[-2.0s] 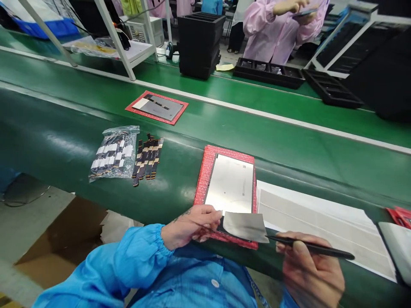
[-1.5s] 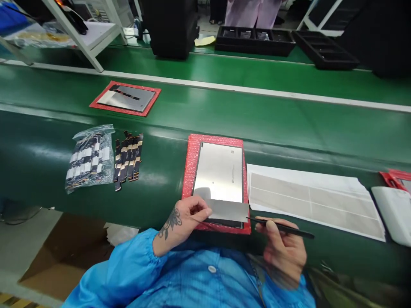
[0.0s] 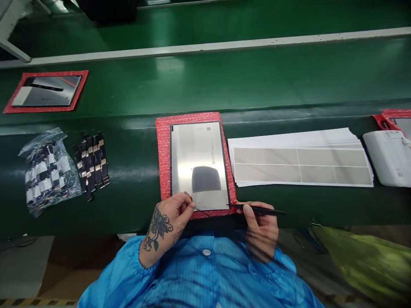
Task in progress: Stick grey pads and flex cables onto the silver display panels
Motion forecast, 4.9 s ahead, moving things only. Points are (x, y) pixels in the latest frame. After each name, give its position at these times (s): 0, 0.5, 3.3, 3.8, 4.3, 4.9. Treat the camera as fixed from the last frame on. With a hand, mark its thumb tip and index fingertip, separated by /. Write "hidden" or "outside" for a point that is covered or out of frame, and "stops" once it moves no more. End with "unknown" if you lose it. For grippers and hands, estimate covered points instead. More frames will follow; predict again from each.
black tweezers: (258, 210) (258, 210) hidden hidden (208, 193) (197, 187)
grey adhesive pad: (210, 200) (209, 200) (189, 203) stops
black flex cable: hidden hidden (99, 156) (80, 159) (177, 168) (175, 159)
left hand: (193, 203)/(190, 213) (192, 202)/(190, 212) (102, 166)/(98, 172) (82, 177)/(85, 185) (188, 194)/(194, 194) (181, 209)/(188, 206)

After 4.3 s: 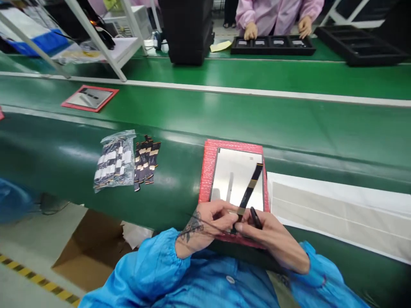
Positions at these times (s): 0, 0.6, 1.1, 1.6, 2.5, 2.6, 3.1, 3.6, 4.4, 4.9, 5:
black tweezers: (256, 218) (235, 209) (234, 211) (247, 216) (272, 225) (260, 220) (287, 211) (313, 213) (349, 215) (346, 211) (345, 210)
silver display panel on red bubble wrap: (236, 188) (236, 188) (236, 188) (236, 188) (231, 198) (223, 193) (192, 118) (165, 110) stops
black flex cable: (250, 188) (243, 197) (243, 197) (237, 193) (165, 106) stops
left hand: (233, 214)/(236, 215) (218, 226)/(223, 225) (218, 225)/(222, 226) (219, 228)/(226, 218) (202, 197)/(199, 208) (206, 188)/(196, 186) (199, 90)/(193, 95) (228, 110)/(226, 113) (286, 238)/(302, 216) stops
right hand: (232, 220)/(240, 227) (230, 208)/(224, 213) (230, 209)/(222, 214) unknown

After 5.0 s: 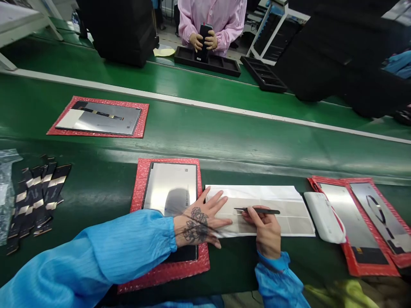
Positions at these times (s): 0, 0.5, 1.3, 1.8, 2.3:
black tweezers: (258, 210) (265, 207) (231, 229) (227, 247) (222, 252)
grey adhesive pad: (230, 205) (225, 210) (186, 226) (183, 243) (181, 244)
left hand: (221, 250)/(232, 223) (239, 265)/(239, 231) (162, 244)/(156, 239) (160, 248)/(152, 255) (161, 247)/(155, 260)
right hand: (246, 207)/(252, 208) (250, 202)/(257, 202) (212, 228)/(225, 220) (213, 244)/(222, 240) (211, 250)/(216, 247)

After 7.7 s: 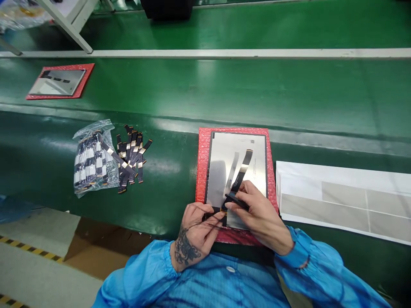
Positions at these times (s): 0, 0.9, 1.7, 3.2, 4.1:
black tweezers: (238, 200) (233, 202) (270, 196) outside (378, 224)
silver display panel on red bubble wrap: (238, 178) (238, 178) (236, 180) (124, 81) (124, 81)
black flex cable: (240, 177) (232, 176) (125, 77) stops
left hand: (216, 221)/(225, 213) (212, 224)/(224, 218) (198, 205)/(198, 194) unknown
right hand: (228, 201)/(228, 208) (227, 202)/(232, 212) (254, 191)/(264, 192) (400, 211)/(372, 205) (356, 215)/(354, 215)

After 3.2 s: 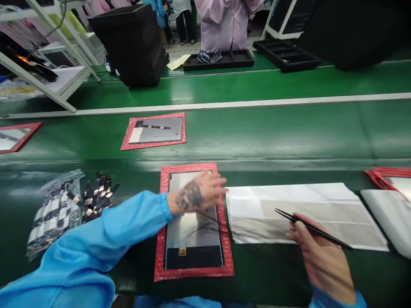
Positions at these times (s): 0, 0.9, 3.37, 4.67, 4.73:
black tweezers: (313, 228) (297, 232) (276, 291) (254, 273) (248, 270)
grey adhesive pad: (248, 228) (248, 228) (236, 234) (196, 259) (196, 256)
right hand: (298, 219)/(293, 216) (281, 227)/(286, 227) (253, 268)/(259, 269) (232, 265)/(243, 261) (231, 263)/(241, 260)

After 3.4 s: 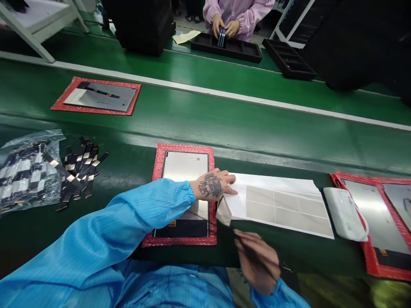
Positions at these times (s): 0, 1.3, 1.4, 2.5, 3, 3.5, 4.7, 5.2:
black tweezers: (252, 254) (239, 239) (233, 238) (234, 239) (234, 239) (233, 239) hidden hidden
grey adhesive pad: (223, 211) (182, 231) (182, 229) (195, 227) (193, 226) (192, 225) (186, 227) (186, 227)
black flex cable: hidden hidden hidden hidden hidden hidden (71, 173) (41, 168)
left hand: (223, 190)/(234, 194) (172, 229)/(164, 232) (172, 225)/(165, 230) (177, 225)/(173, 233) (174, 224)/(173, 233) (169, 229)/(172, 230) (84, 183)/(87, 189) (55, 176)/(58, 182)
right hand: (235, 238)/(241, 238) (220, 232)/(229, 231) (219, 231)/(226, 231) stops

